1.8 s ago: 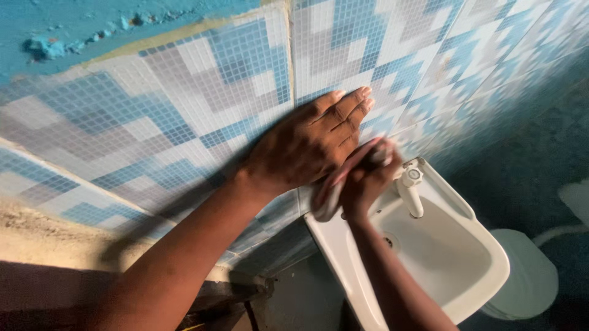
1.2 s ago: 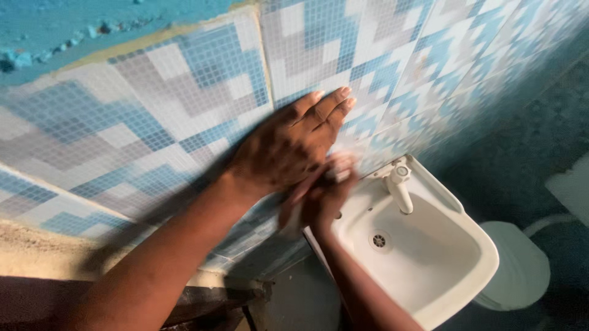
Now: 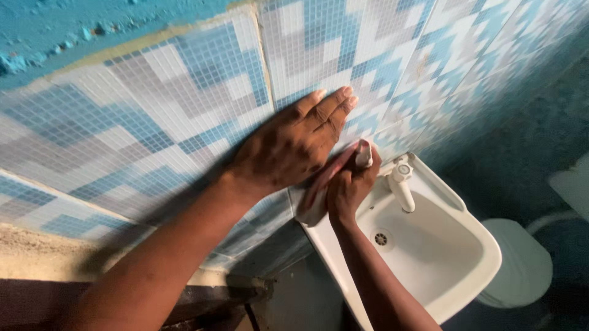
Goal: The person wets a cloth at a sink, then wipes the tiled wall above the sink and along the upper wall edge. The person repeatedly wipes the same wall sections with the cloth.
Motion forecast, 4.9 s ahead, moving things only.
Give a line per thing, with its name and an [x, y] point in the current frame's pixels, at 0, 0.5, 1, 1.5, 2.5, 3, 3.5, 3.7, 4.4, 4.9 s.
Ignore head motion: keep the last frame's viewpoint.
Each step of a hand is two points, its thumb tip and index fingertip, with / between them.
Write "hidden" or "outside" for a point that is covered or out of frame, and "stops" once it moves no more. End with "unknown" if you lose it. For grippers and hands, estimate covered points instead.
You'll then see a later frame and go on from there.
pink and white cloth: [335, 173] [329, 180] [338, 172] [327, 189] [305, 205] [276, 214] [329, 198] [301, 207] [343, 179] [320, 194]
left hand: [332, 130]/[342, 101] [337, 137]/[346, 105] [342, 138]/[352, 116] [335, 135]/[342, 110] [334, 136]/[341, 111] [333, 134]/[339, 112] [336, 139]/[342, 117] [335, 140]/[341, 122] [332, 140]/[332, 122] [321, 232]/[318, 215]
right hand: [349, 173]/[362, 151] [350, 173]/[359, 159] [356, 161]/[366, 144] [345, 182]/[357, 172] [323, 202]/[327, 183] [287, 205]/[294, 189] [339, 188]/[349, 184] [315, 192]/[326, 177] [347, 183]/[365, 158] [332, 192]/[343, 185]

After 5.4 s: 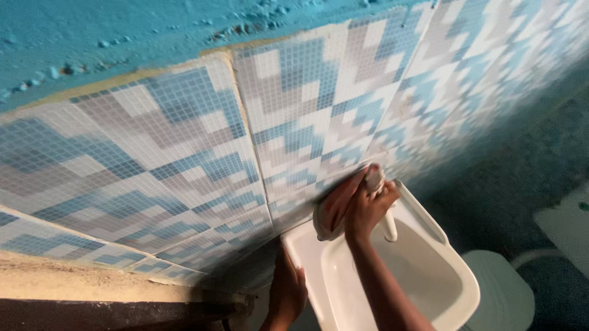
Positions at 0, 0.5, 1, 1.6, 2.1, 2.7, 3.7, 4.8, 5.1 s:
pink and white cloth: [343, 197] [343, 195] [326, 211] [314, 225] [299, 231] [267, 279] [225, 266] [253, 247] [182, 274]
left hand: [303, 269]/[285, 243] [305, 269]/[289, 247] [302, 263]/[285, 243] [308, 269]/[291, 245] [302, 269]/[288, 247] [282, 290]/[269, 265] outside/[175, 315] outside outside
right hand: [367, 183]/[382, 180] [346, 189]/[357, 180] [339, 201]/[346, 186] [336, 209]/[333, 216] [314, 220]/[318, 216] [262, 317]/[278, 263] [202, 284]/[226, 264] [245, 252]/[263, 236] [178, 286]/[188, 277]

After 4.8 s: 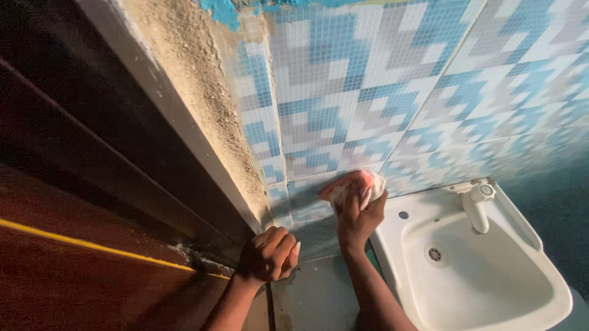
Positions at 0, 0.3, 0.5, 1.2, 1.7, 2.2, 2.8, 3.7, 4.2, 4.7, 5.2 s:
pink and white cloth: [356, 187] [300, 196] [315, 194] [312, 192] [322, 188] [356, 201] [352, 207] [330, 218] [341, 225] [292, 230] [311, 232]
right hand: [353, 187]/[362, 181] [298, 202]/[302, 201] [313, 194]/[315, 193] [322, 191]/[316, 189] [319, 191]/[324, 185] [361, 193]/[368, 190] [358, 196]/[361, 198] [324, 216]/[327, 221] [348, 217]/[343, 230] [288, 241]/[289, 236] [318, 223]/[314, 226]

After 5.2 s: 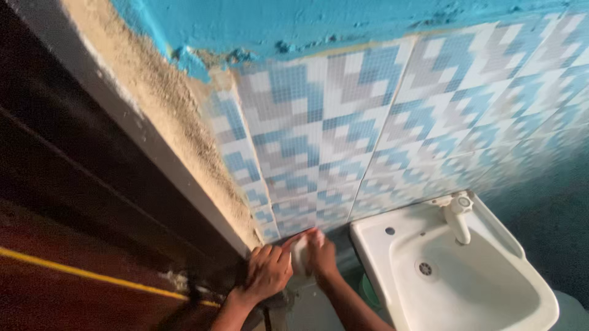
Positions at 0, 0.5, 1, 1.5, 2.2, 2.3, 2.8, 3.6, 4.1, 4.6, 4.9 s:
pink and white cloth: [304, 247] [314, 221] [284, 147] [276, 157] [267, 158] [265, 162] [360, 89] [289, 173] [300, 168] [345, 127] [349, 136]
left hand: [287, 264]/[280, 268] [286, 257]/[289, 244] [255, 200]/[257, 185] [244, 216]/[250, 193] [253, 221]/[258, 206] [252, 224]/[256, 205] [253, 214]/[249, 195] [251, 182]/[237, 157] [247, 183]/[230, 152] stops
right hand: [310, 238]/[307, 240] [318, 221]/[329, 214] [265, 184]/[254, 152] [265, 189]/[260, 166] [247, 184]/[245, 150] [250, 186]/[244, 151] [333, 103]/[344, 73] [289, 195]/[265, 181] [298, 188]/[271, 183] [330, 154]/[346, 127] [336, 159]/[348, 133]

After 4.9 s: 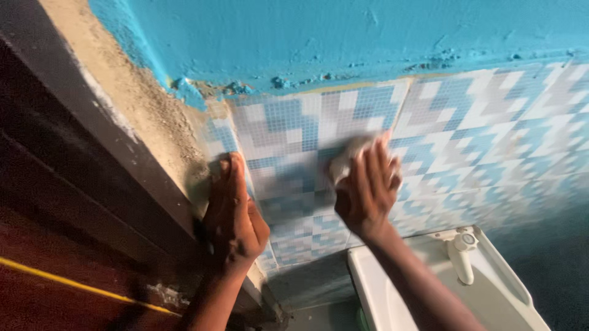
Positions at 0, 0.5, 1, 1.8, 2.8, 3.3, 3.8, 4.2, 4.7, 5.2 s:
pink and white cloth: [359, 156] [359, 181] [391, 101] [301, 187] [327, 208] [326, 153] [325, 245] [373, 251] [427, 200] [506, 105]
left hand: [246, 195]/[236, 161] [248, 197]/[237, 161] [253, 194]/[243, 158] [280, 220]/[250, 158] [270, 214]/[247, 159] [262, 206]/[249, 162] [281, 202]/[269, 165] [376, 241]/[356, 206] [418, 207]/[395, 195] [346, 165]/[345, 135]
right hand: [344, 179]/[358, 152] [345, 195]/[359, 175] [358, 153]/[372, 128] [303, 211]/[285, 205] [315, 229]/[313, 220] [306, 178]/[318, 164] [324, 239]/[321, 232] [392, 232]/[359, 210] [436, 210]/[458, 178] [475, 112]/[539, 97]

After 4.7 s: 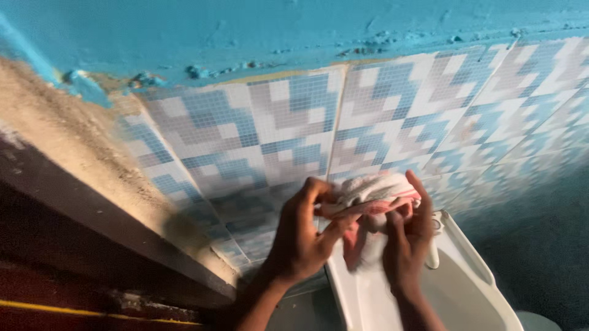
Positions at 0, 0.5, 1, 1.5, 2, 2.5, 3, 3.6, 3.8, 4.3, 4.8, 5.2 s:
pink and white cloth: [372, 202] [443, 100] [425, 90] [438, 84] [396, 92] [449, 88] [380, 105] [384, 108] [425, 96] [439, 94] [447, 106] [427, 99]
left hand: [356, 212]/[335, 201] [280, 171]/[272, 140] [276, 173]/[276, 148] [271, 163]/[274, 137] [270, 161]/[270, 136] [308, 159]/[305, 126] [307, 152]/[308, 119] [293, 158]/[296, 124] [289, 158]/[297, 126] [287, 162]/[293, 129] [296, 167]/[301, 134] [290, 166]/[297, 134]
right hand: [386, 212]/[407, 176] [416, 108]/[472, 91] [383, 106]/[436, 86] [397, 104]/[446, 82] [363, 114]/[375, 95] [409, 96]/[460, 69] [355, 127]/[371, 97] [357, 119]/[383, 82] [395, 90]/[442, 60] [413, 107]/[449, 73] [409, 103]/[452, 75] [405, 102]/[433, 65]

